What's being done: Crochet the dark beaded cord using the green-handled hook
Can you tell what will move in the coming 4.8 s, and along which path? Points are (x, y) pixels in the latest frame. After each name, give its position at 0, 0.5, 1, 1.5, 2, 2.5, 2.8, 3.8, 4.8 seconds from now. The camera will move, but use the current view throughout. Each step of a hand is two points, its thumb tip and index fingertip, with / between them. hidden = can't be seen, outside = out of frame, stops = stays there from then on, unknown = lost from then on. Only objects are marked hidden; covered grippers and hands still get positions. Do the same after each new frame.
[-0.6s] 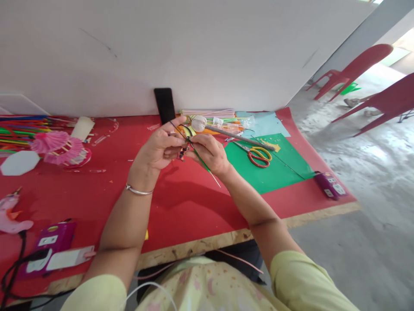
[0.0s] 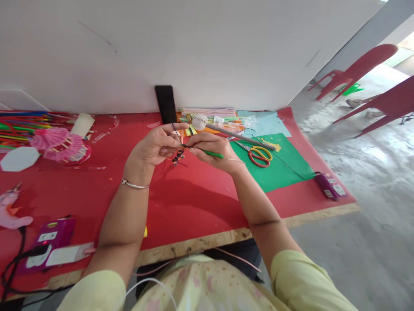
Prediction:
green-handled crochet hook: (212, 154) (215, 139) (201, 136) (212, 141) (210, 141) (204, 135) (213, 138) (217, 137) (222, 140)
dark beaded cord: (179, 155) (178, 165) (191, 154) (189, 150) (187, 153) (188, 153) (189, 151) hidden (183, 160)
left hand: (180, 146)/(188, 129) (187, 145)/(191, 126) (194, 137)/(187, 117) (192, 129)/(181, 110) (188, 129)/(184, 117) (189, 133)/(190, 125) (188, 134)/(187, 119) unknown
right hand: (192, 153)/(189, 154) (201, 129)/(192, 143) (206, 121)/(196, 133) (203, 127)/(192, 134) (206, 131)/(190, 134) (208, 129)/(191, 132) (209, 128)/(192, 132) (211, 136)/(198, 144) (215, 139)/(202, 150)

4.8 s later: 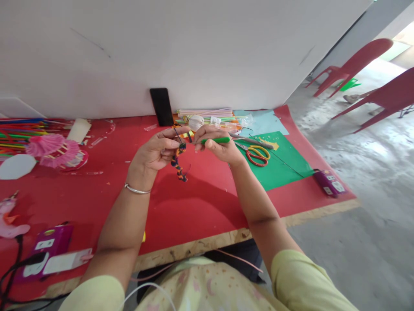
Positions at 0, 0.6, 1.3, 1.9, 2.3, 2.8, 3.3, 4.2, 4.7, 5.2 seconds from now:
green-handled crochet hook: (215, 141) (200, 139) (209, 139) (212, 141) (214, 138) (213, 140) (213, 143) (218, 144) (207, 141) (211, 139)
dark beaded cord: (178, 162) (184, 135) (182, 157) (182, 159) (186, 150) (185, 158) (183, 161) (181, 162) (191, 151) (185, 154)
left hand: (178, 147)/(186, 131) (184, 137)/(172, 111) (184, 141)/(184, 126) (182, 143)/(184, 126) (186, 140)/(183, 122) (188, 139)/(185, 122) (186, 142)/(185, 124) (182, 148)/(189, 130) (189, 135)/(181, 122) (187, 134)/(179, 120)
right hand: (208, 141)/(197, 152) (205, 119)/(189, 140) (203, 132)/(191, 145) (200, 147)/(192, 145) (203, 142)/(196, 147) (203, 144)/(195, 147) (197, 152)/(191, 144) (198, 147)/(196, 152) (193, 133)/(185, 144) (199, 128)/(189, 142)

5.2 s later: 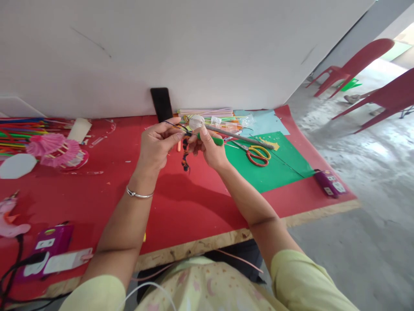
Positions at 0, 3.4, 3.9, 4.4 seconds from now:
green-handled crochet hook: (212, 139) (186, 134) (189, 136) (191, 137)
dark beaded cord: (186, 154) (167, 141) (169, 143) (172, 143)
left hand: (188, 134)/(179, 120) (167, 123)/(166, 128) (170, 124)/(169, 129) (172, 125)/(172, 131)
right hand: (200, 127)/(190, 141) (164, 121)/(170, 114) (173, 125)/(172, 119) (164, 124)/(174, 114)

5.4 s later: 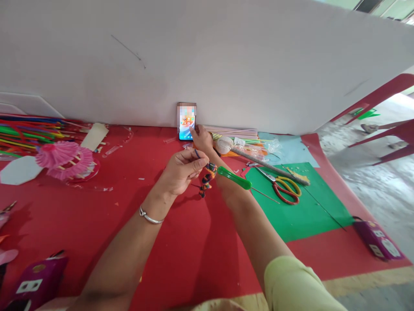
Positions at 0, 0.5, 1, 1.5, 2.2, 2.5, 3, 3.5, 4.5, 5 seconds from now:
green-handled crochet hook: (233, 178) (232, 176) (231, 176) (230, 174) (236, 167) (233, 165) (235, 169) (237, 167) (251, 175) (248, 173)
dark beaded cord: (206, 181) (204, 179) (204, 178) (203, 178) (214, 178) (213, 171) (217, 174) (216, 169) (227, 177) (223, 178)
left hand: (210, 160)/(205, 161) (209, 158)/(202, 159) (209, 157)/(201, 160) (209, 156)/(200, 157) (217, 160)/(205, 158) (215, 160)/(205, 158) (208, 152)/(206, 150) (213, 165)/(208, 152) (225, 170)/(217, 154) (223, 172)/(216, 153)

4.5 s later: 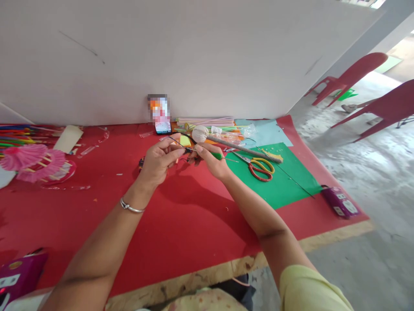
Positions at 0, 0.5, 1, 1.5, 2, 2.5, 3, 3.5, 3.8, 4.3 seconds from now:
dark beaded cord: (190, 158) (187, 160) (185, 160) (186, 159) (182, 164) (186, 168) (186, 163) stops
left hand: (187, 152)/(183, 139) (185, 154)/(181, 138) (184, 148)/(180, 144) (184, 154)/(181, 140) (185, 150)/(181, 139) (188, 154)/(183, 143) (188, 154)/(181, 141) (185, 154)/(182, 140) (180, 147)/(180, 139) (179, 145)/(176, 139)

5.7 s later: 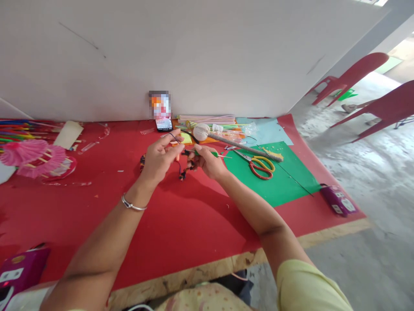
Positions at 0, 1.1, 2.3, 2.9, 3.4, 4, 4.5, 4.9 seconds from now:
green-handled crochet hook: (207, 154) (202, 153) (201, 152) (203, 151) (211, 154) (211, 155) (209, 150) (222, 147)
dark beaded cord: (187, 165) (191, 167) (194, 167) (195, 166) (192, 171) (186, 155) (199, 174) (210, 164)
left hand: (184, 144)/(183, 134) (188, 156)/(187, 142) (191, 160)/(190, 141) (193, 157)/(188, 139) (194, 155)/(188, 151) (194, 157)/(188, 155) (195, 152)/(188, 149) (208, 149)/(200, 144)
right hand: (194, 143)/(192, 157) (196, 144)/(197, 155) (198, 142)/(198, 154) (198, 141)/(196, 152) (193, 153)/(192, 159) (192, 164)/(194, 152) (193, 155)/(198, 150) (204, 138)/(202, 146)

